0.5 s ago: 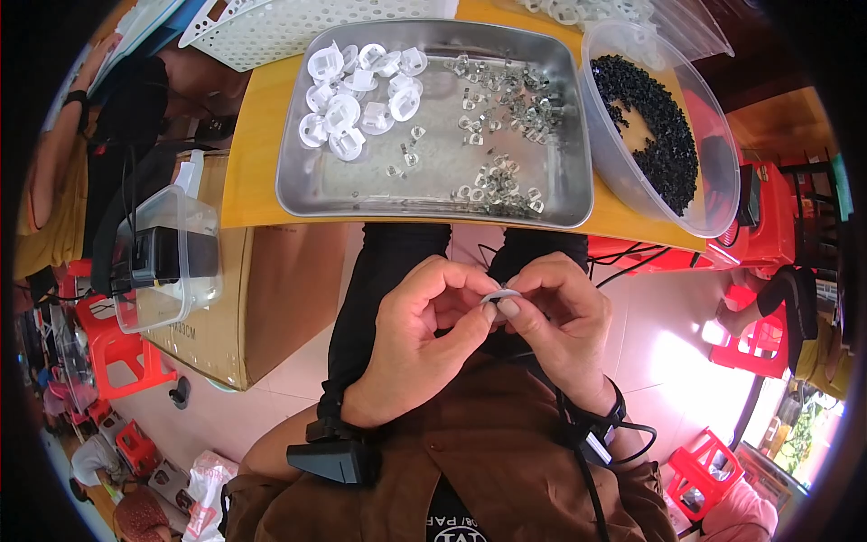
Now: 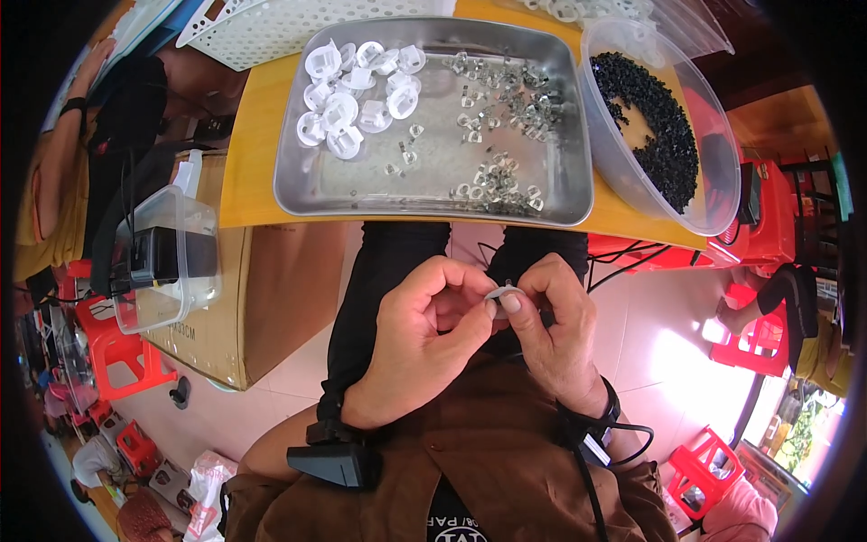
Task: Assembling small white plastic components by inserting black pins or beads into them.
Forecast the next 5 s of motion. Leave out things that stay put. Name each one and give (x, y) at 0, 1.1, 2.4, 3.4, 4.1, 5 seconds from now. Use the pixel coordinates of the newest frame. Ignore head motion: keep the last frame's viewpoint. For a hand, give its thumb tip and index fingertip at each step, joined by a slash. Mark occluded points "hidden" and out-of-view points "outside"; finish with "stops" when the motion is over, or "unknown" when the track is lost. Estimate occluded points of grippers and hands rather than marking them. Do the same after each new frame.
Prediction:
small round white plastic component: (501, 297) (498, 297) (508, 301) (498, 302) (494, 312) (510, 320)
left hand: (493, 306)/(487, 287) (491, 306)/(489, 291) (489, 313)/(488, 297) (488, 312)/(492, 285) (481, 305)/(489, 293) (499, 334)/(505, 296)
right hand: (498, 295)/(517, 293) (512, 296)/(519, 294) (508, 306)/(526, 299) (507, 307)/(514, 291) (509, 309)/(512, 302) (528, 318)/(529, 309)

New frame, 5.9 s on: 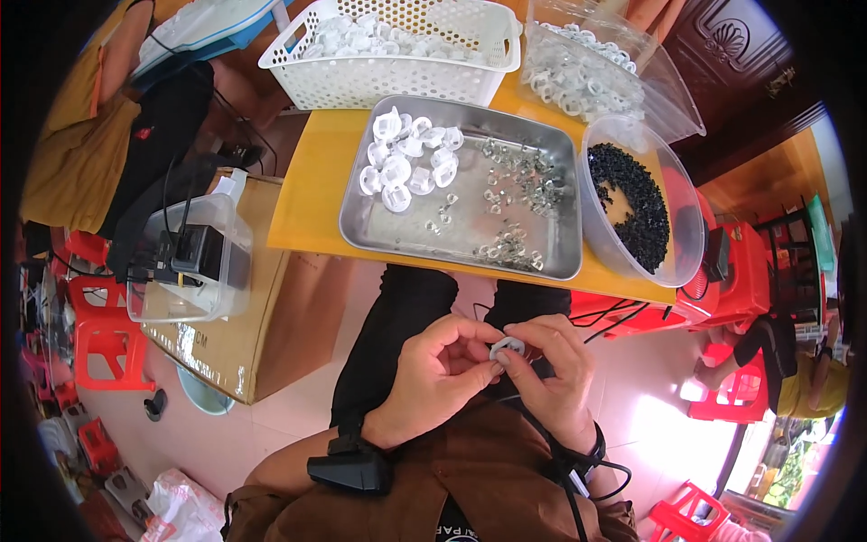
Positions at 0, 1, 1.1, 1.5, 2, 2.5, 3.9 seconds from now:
small round white plastic component: (507, 350) (505, 347) (500, 342) (504, 340) (485, 337) (559, 300) hidden
left hand: (499, 367)/(499, 336) (498, 363)/(500, 337) (495, 359)/(496, 331) (493, 348)/(492, 333) (472, 337)/(466, 331) (466, 338)/(473, 312) (400, 335)/(382, 301)
right hand: (504, 352)/(512, 331) (503, 350)/(515, 325) (508, 351)/(519, 322) (517, 344)/(520, 334) (498, 344)/(500, 328) (583, 282)/(579, 270) (603, 388)/(600, 377)

